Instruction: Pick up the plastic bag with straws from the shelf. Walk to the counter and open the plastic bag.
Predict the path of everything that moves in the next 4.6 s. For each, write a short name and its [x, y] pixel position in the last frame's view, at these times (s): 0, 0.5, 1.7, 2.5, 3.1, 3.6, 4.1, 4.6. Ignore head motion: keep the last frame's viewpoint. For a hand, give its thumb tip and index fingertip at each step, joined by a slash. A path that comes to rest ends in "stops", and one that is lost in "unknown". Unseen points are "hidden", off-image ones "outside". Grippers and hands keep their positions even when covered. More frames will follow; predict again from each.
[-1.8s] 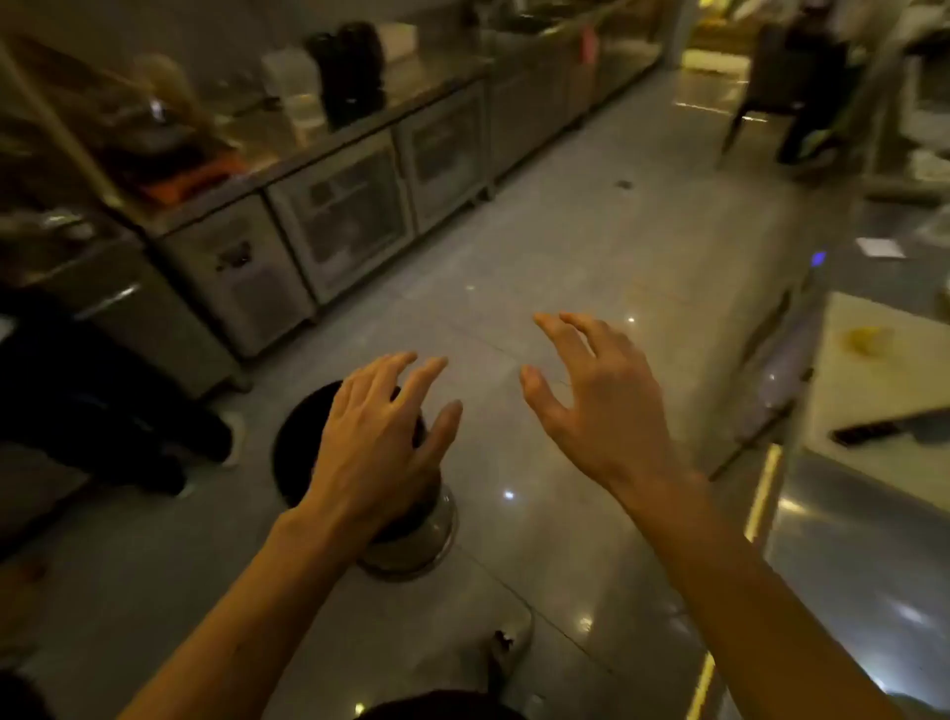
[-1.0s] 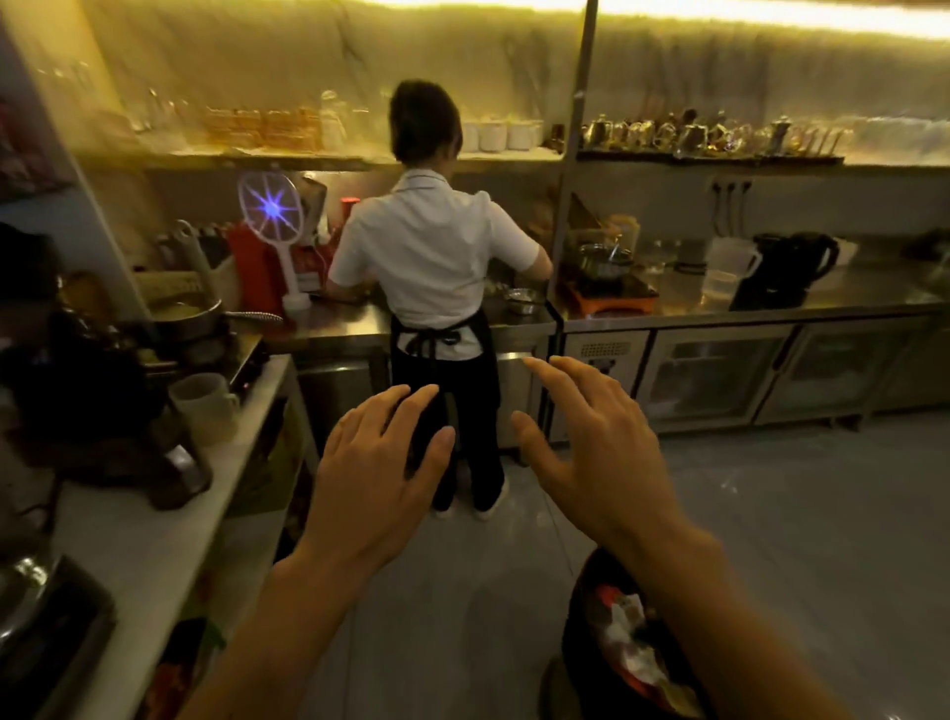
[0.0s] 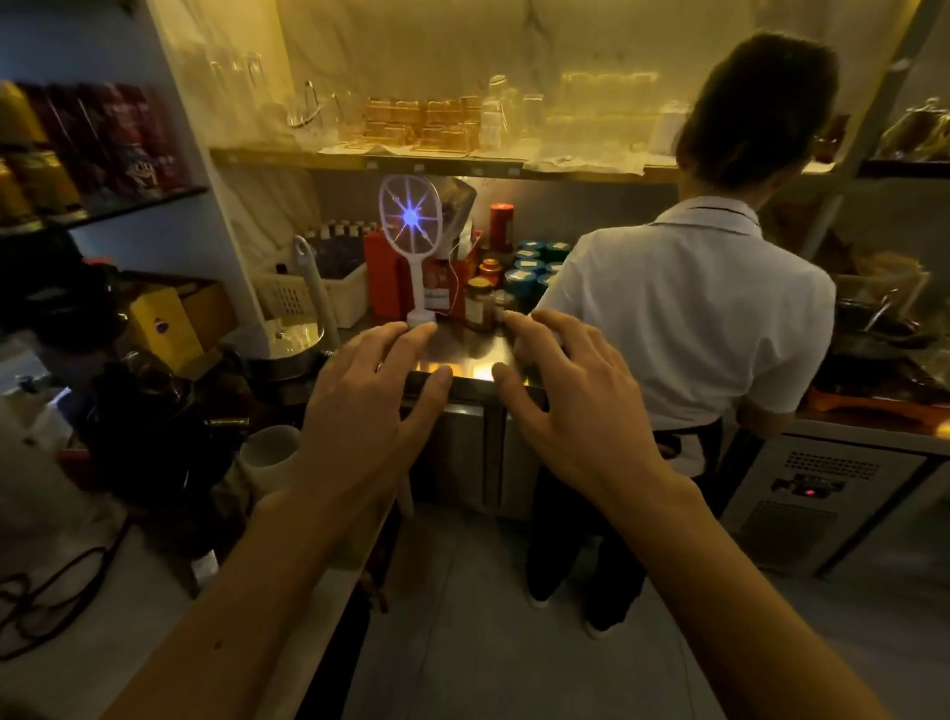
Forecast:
clear plastic zip bag: [585, 162] [585, 162] [574, 151] [405, 134] [363, 233] [248, 331] outside hidden
bundle of black straws: hidden hidden [565, 150] [387, 160] [350, 266] [237, 401] outside hidden
left hand: [440, 366]/[427, 322] [414, 244]/[406, 221] [441, 195]/[437, 184] [346, 175]/[395, 193] [352, 252]/[360, 252] [234, 372]/[220, 364] outside unknown
right hand: [499, 366]/[510, 311] [449, 230]/[462, 192] [541, 168]/[546, 174] [418, 148]/[408, 148] [401, 255]/[396, 254] [321, 331]/[297, 325] outside unknown

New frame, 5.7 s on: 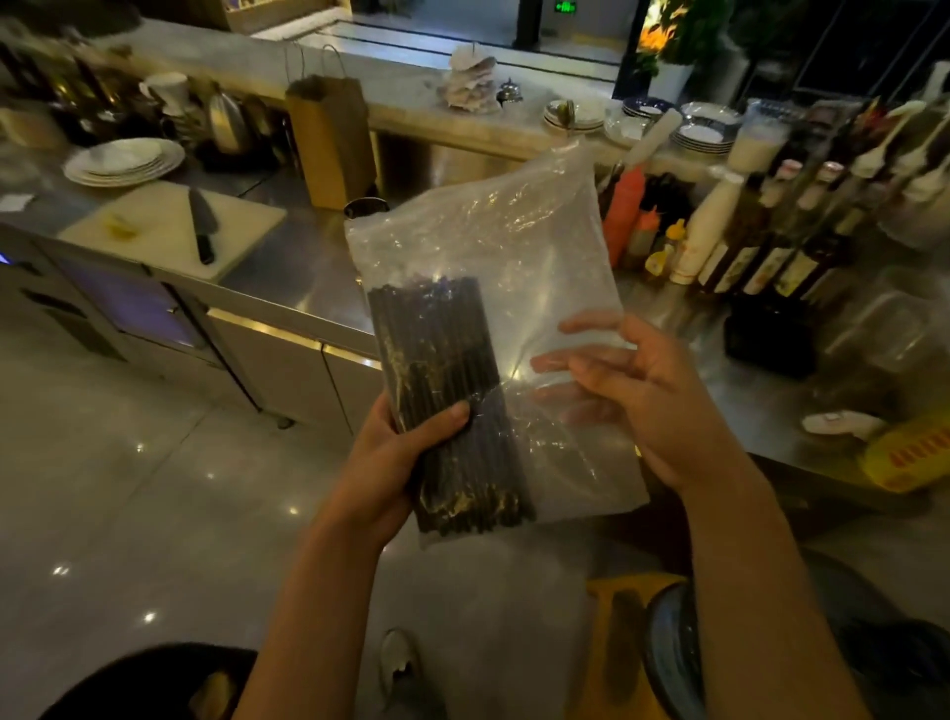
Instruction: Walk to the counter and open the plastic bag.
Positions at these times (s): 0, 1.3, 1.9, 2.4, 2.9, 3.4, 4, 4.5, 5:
clear plastic zip bag: [497, 344] [433, 178] [481, 168] [463, 146] [416, 125] [400, 138] [436, 168] [435, 153] [431, 165]
bundle of black straws: [450, 404] [407, 205] [455, 189] [447, 171] [390, 143] [376, 146] [421, 167] [433, 175] [418, 191]
left hand: [453, 420]/[447, 375] [411, 209]/[402, 200] [458, 192]/[446, 184] [427, 122]/[428, 130] [380, 97]/[391, 109] [385, 104]/[391, 109] [427, 124]/[422, 122] [431, 125]/[437, 142] [429, 134]/[434, 142]
right hand: [566, 355]/[553, 327] [480, 179]/[483, 151] [523, 153]/[522, 148] [503, 152]/[500, 147] [449, 103]/[457, 86] [444, 112]/[437, 104] [446, 139]/[438, 140] [439, 138]/[434, 138] [432, 141]/[429, 145]

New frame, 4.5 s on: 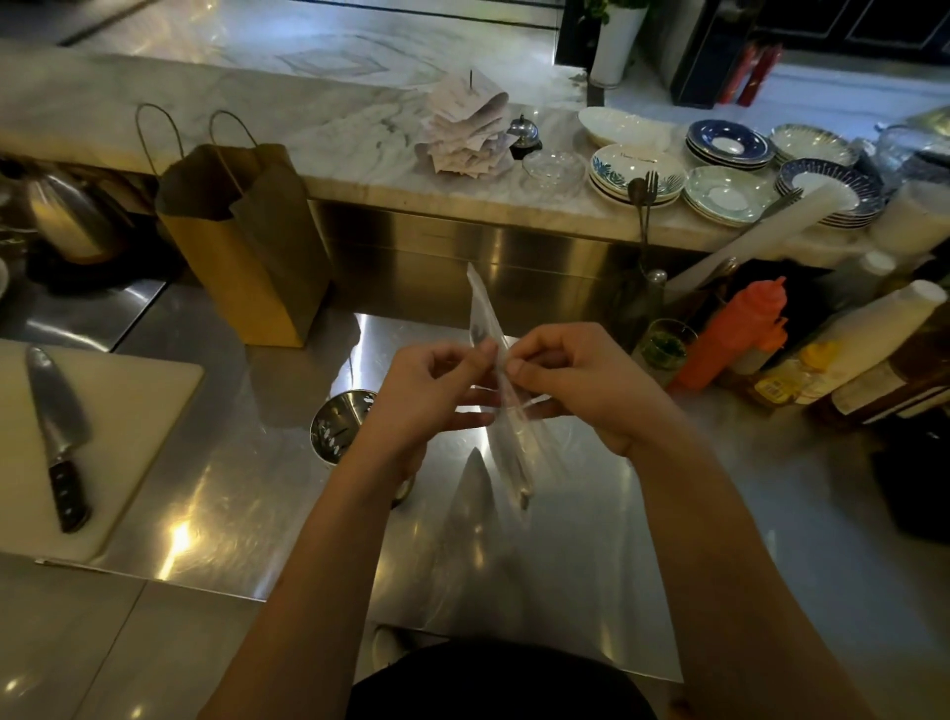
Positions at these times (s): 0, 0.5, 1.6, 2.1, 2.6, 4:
clear plastic zip bag: [508, 401] [502, 422] [486, 394] [485, 381] [475, 384] [503, 399]
bundle of black straws: [515, 460] [489, 496] [493, 437] [497, 428] [479, 434] [483, 450]
left hand: [491, 343]/[503, 366] [483, 352]/[494, 364] [466, 342]/[475, 340] [468, 339]/[468, 327] [475, 359]/[481, 361] [486, 351]/[490, 358]
right hand: [511, 368]/[501, 369] [495, 374]/[487, 374] [486, 356]/[476, 347] [501, 340]/[489, 320] [489, 354]/[486, 340] [512, 355]/[529, 341]

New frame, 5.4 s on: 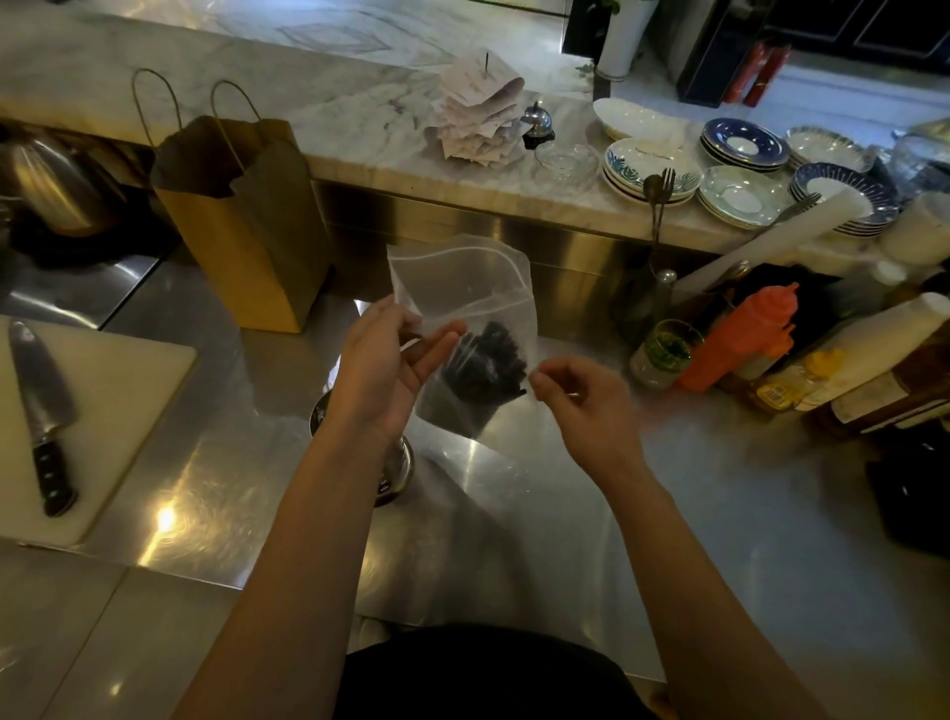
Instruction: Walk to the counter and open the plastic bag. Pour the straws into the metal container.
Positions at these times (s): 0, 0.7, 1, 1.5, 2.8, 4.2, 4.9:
clear plastic zip bag: [472, 334] [529, 361] [519, 340] [513, 386] [501, 362] [510, 354] [502, 342]
bundle of black straws: [479, 371] [500, 410] [519, 398] [485, 445] [484, 443] [554, 413] [550, 405]
left hand: [416, 317]/[423, 313] [453, 350]/[450, 354] [467, 350]/[476, 351] [488, 406]/[499, 392] [468, 404]/[477, 380] [455, 423]/[474, 406] [461, 423]/[484, 407]
right hand: [535, 377]/[529, 375] [569, 296]/[564, 304] [547, 273]/[540, 279] [536, 305]/[530, 305] [625, 361]/[609, 352] [597, 424]/[585, 385] [593, 410]/[573, 370]

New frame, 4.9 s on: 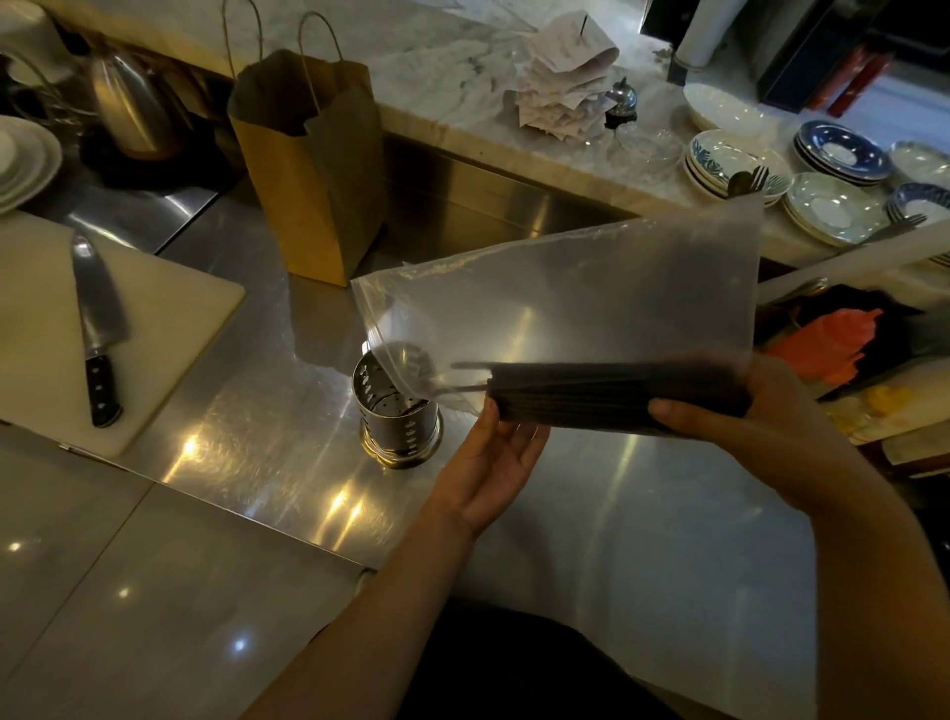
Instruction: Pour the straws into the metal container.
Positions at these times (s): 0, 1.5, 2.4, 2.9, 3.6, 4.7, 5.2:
clear plastic zip bag: [572, 324] [530, 291] [525, 290] [515, 286] [497, 278] [473, 271] [464, 269]
bundle of black straws: [612, 396] [580, 364] [572, 367] [565, 360] [541, 356] [517, 347] [514, 345]
left hand: [514, 400]/[535, 388] [486, 383]/[512, 370] [490, 386]/[515, 372] [489, 383]/[511, 368] [480, 381]/[505, 367] [477, 375]/[502, 359] [469, 372]/[494, 359]
right hand: [664, 408]/[648, 363] [621, 368]/[604, 330] [610, 366]/[595, 335] [606, 354]/[591, 324] [591, 345]/[580, 324] [569, 325]/[557, 305] [557, 316]/[547, 300]

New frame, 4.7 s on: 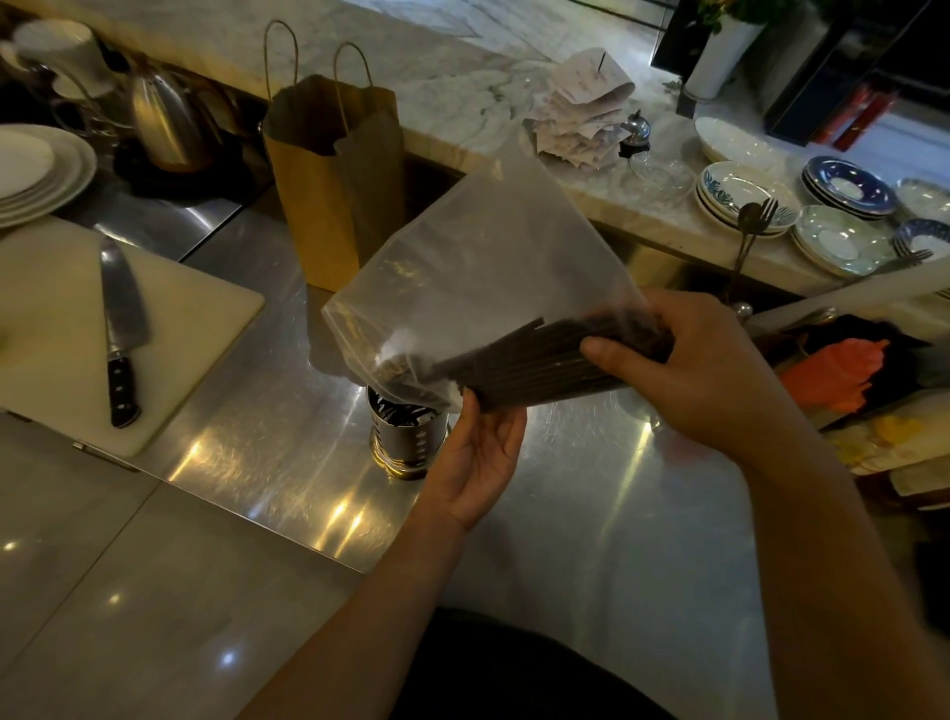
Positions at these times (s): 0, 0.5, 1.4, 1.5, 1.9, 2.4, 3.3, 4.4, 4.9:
clear plastic zip bag: [494, 290] [485, 287] [443, 286] [442, 286] [424, 281] [409, 279] [401, 274] [369, 299] [376, 290]
bundle of black straws: [534, 364] [531, 361] [496, 356] [497, 352] [487, 350] [478, 346] [470, 336] [425, 343] [422, 341]
left hand: [494, 390]/[517, 375] [485, 386]/[508, 375] [475, 386]/[497, 374] [476, 385]/[498, 372] [467, 387]/[492, 376] [467, 391]/[491, 374] [464, 380]/[488, 363] [347, 343]/[302, 301] [312, 309]/[308, 310]
right hand: [587, 345]/[576, 325] [577, 335]/[566, 319] [534, 310]/[533, 301] [534, 300]/[531, 292] [521, 293]/[520, 286] [502, 287]/[506, 280] [494, 282]/[499, 246] [439, 276]/[439, 239] [453, 308]/[465, 254]

